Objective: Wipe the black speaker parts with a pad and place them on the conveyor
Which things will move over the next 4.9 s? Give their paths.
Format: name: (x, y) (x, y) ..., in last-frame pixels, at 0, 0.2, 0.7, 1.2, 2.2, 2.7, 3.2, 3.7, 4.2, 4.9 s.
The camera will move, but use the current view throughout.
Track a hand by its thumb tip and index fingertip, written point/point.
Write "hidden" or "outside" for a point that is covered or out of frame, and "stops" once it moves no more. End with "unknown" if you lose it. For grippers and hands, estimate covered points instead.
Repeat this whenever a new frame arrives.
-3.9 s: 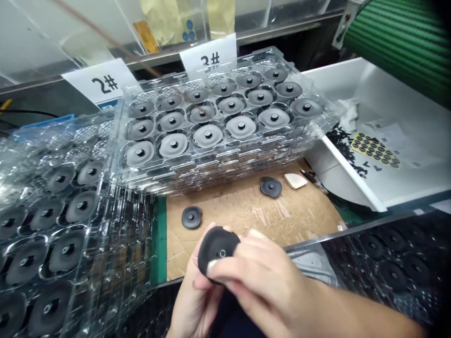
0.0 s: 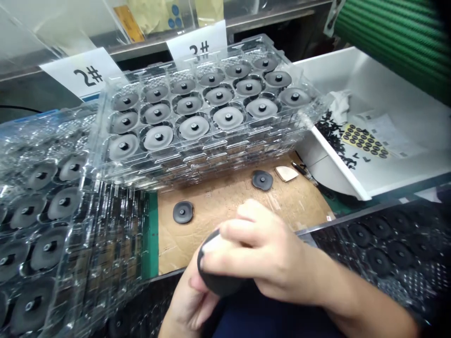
black speaker part: (220, 268) (220, 260) (239, 264) (219, 250) (212, 274) (219, 292) (200, 281) (202, 260) (205, 272) (203, 256)
cream wedge-shaped wiping pad: (211, 246) (235, 211) (239, 231) (235, 244) (202, 263) (204, 282) (239, 230) (171, 283) (212, 226) (198, 296)
left hand: (218, 254)/(219, 219) (202, 273)/(218, 229) (222, 268)/(236, 240) (213, 261)/(210, 222) (218, 266)/(211, 229) (215, 278)/(220, 235) (188, 295)/(199, 248) (192, 283)/(209, 253) (194, 291)/(201, 237) (200, 262)/(203, 229)
right hand: (235, 250)/(215, 258) (242, 213)/(227, 210) (260, 241)/(239, 231) (248, 263)/(224, 249) (216, 282)/(195, 269) (227, 283)/(203, 291) (243, 228)/(234, 223) (202, 284)/(181, 285) (226, 233)/(207, 233) (203, 290)/(181, 284)

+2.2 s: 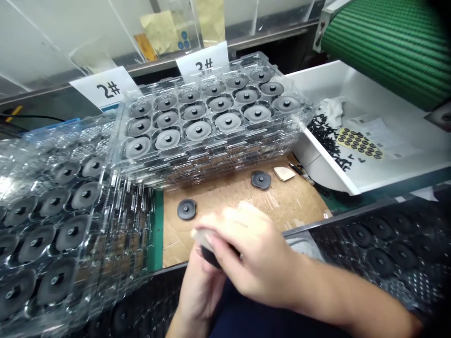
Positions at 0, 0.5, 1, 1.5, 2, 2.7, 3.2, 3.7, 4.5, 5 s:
black speaker part: (211, 254) (216, 269) (200, 258) (202, 243) (205, 253) (203, 243) (215, 249) (210, 245) (203, 240) (217, 246)
cream wedge-shaped wiping pad: (202, 238) (203, 251) (237, 225) (176, 256) (211, 213) (198, 266) (219, 226) (189, 229) (200, 259) (212, 221)
left hand: (216, 246)/(211, 219) (213, 256)/(219, 224) (190, 268)/(200, 233) (194, 259)/(209, 239) (195, 266)/(202, 226) (201, 246)/(204, 221) (202, 258)/(204, 220) unknown
right hand: (213, 250)/(196, 242) (221, 250)/(202, 258) (240, 222)/(233, 218) (201, 257)/(184, 259) (223, 219)/(207, 219) (202, 260)/(184, 256) (233, 240)/(213, 237) (210, 233)/(194, 236) (199, 256)/(183, 256) (229, 234)/(213, 231)

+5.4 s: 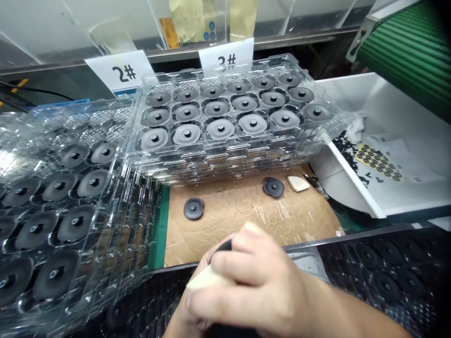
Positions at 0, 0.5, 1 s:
black speaker part: (222, 258) (204, 261) (220, 254)
cream wedge-shaped wiping pad: (206, 279) (232, 220) (227, 222)
right hand: (220, 291)/(201, 295) (243, 216)/(233, 212) (244, 233)/(240, 227)

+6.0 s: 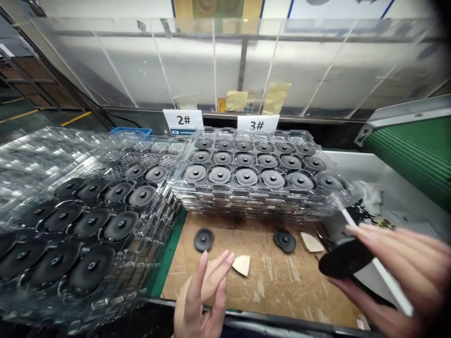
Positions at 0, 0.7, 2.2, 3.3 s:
black speaker part: (346, 257) (268, 260) (243, 268) (237, 270)
left hand: (220, 281)/(205, 254) (223, 265)/(208, 234) (199, 265)/(178, 237) (198, 253)/(180, 234)
right hand: (327, 275)/(343, 238) (269, 277)/(273, 242) (243, 284)/(247, 250) (237, 286)/(241, 252)

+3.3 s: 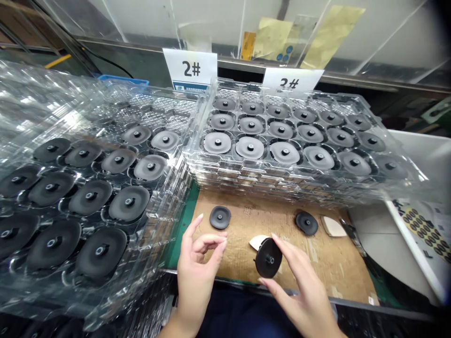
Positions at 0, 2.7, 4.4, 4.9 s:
black speaker part: (268, 258) (287, 258) (282, 258) (283, 280)
cream wedge-shaped wiping pad: (257, 242) (292, 217) (277, 264) (314, 258)
left hand: (224, 239)/(200, 215) (283, 255)/(275, 230) (268, 250)/(272, 232) unknown
right hand: (266, 273)/(274, 241) (308, 226)/(293, 218) (286, 263)/(275, 252) (329, 269)/(302, 261)

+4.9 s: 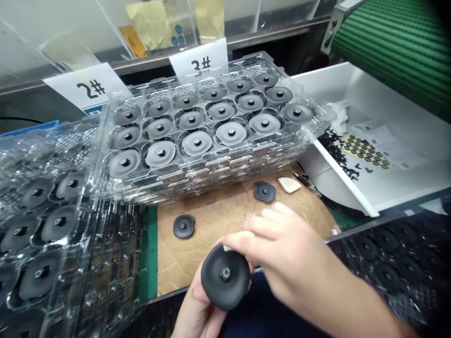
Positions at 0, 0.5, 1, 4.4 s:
black speaker part: (214, 274) (213, 304) (199, 302) (210, 309)
cream wedge-shaped wiping pad: (235, 240) (192, 296) (236, 251) hidden
right hand: (234, 251)/(213, 253) (218, 299)/(193, 298) (235, 253)/(224, 239) (204, 312)/(178, 320)

